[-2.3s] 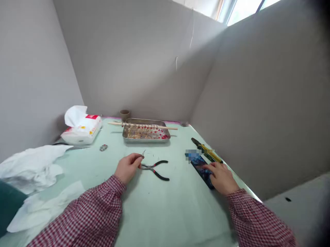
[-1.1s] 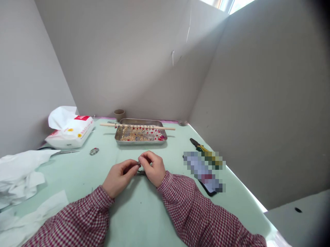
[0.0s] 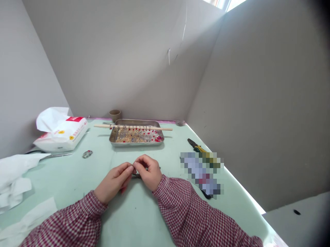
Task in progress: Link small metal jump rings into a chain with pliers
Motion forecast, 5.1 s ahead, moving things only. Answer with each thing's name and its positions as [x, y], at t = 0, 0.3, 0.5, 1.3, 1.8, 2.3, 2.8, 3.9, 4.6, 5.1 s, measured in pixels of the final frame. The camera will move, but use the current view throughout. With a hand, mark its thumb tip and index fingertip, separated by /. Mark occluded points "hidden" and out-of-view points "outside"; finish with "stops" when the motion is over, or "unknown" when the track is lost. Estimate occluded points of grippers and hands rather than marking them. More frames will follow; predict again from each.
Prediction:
left hand: [134, 168]/[132, 176] [135, 169]/[134, 173] [135, 170]/[131, 179] [137, 171]/[133, 178] [137, 170]/[133, 178] [136, 172]/[133, 179] [137, 173]/[137, 175] [138, 174]/[134, 186] [135, 171]/[132, 183] [135, 169]/[132, 180]
right hand: [136, 164]/[135, 166] [136, 165]/[135, 166] [136, 165]/[134, 168] [136, 165]/[134, 167] [137, 164]/[136, 166] [138, 162]/[137, 164] [141, 159]/[139, 161] [137, 164]/[135, 164] [138, 165]/[133, 167] [135, 166]/[134, 166]

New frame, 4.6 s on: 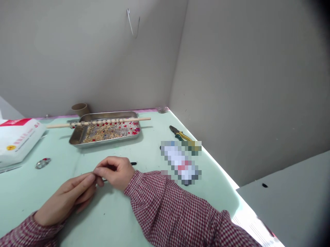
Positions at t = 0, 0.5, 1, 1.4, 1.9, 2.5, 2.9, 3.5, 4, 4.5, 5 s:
black-handled needle-nose pliers: [114, 173] [114, 173] [114, 173] [114, 173] [119, 175] [120, 154] [114, 160] [110, 165] stops
small metal jump-ring jewelry piece: [96, 177] [95, 175] [97, 177] [96, 174] [81, 168] [78, 168] [79, 169] [79, 168] [77, 170] stops
left hand: [96, 177]/[95, 190] [94, 174]/[93, 188] [94, 175]/[96, 184] [95, 173]/[95, 181] [80, 167]/[87, 169] [76, 168]/[84, 170] [76, 169]/[84, 169] [76, 169]/[85, 169] [76, 170]/[83, 170] [75, 170]/[83, 171] [73, 171]/[82, 173]
right hand: [96, 170]/[92, 172] [93, 172]/[95, 171] [94, 172]/[95, 172] [97, 169]/[96, 169] [109, 188]/[111, 176] [115, 146]/[104, 151] [100, 164]/[96, 170] [94, 174]/[96, 179] [94, 175]/[97, 183] stops

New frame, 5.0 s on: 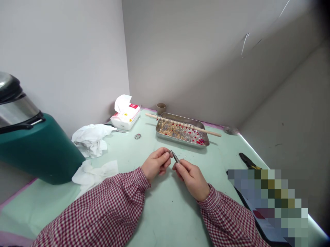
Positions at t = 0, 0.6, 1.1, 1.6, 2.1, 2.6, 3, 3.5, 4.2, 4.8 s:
right hand: [177, 164]/[176, 172] [178, 165]/[178, 171] [177, 165]/[174, 174] [178, 164]/[173, 170] [178, 165]/[179, 172] [178, 165]/[178, 170] [178, 165]/[177, 169] [178, 165]/[178, 169] [177, 165]/[177, 166] [177, 165]/[177, 165]

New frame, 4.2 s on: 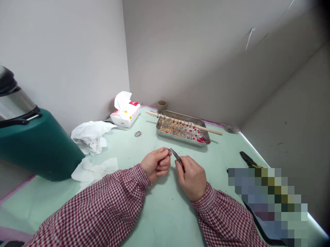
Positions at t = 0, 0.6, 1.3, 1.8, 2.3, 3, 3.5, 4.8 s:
black-handled needle-nose pliers: [179, 159] [178, 158] [173, 165] [180, 160] [180, 160] [180, 159] [181, 158] [179, 160]
right hand: [178, 163]/[177, 164] [177, 163]/[178, 163] [173, 168]/[174, 170] [179, 163]/[177, 165] [179, 162]/[178, 168] [179, 163]/[178, 164] [180, 161]/[177, 165] [179, 164]/[174, 163]

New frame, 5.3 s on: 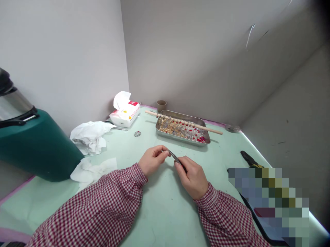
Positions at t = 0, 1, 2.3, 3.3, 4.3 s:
right hand: [177, 164]/[175, 165] [178, 165]/[175, 166] [180, 162]/[178, 165] [180, 160]/[178, 166] [179, 163]/[176, 173]

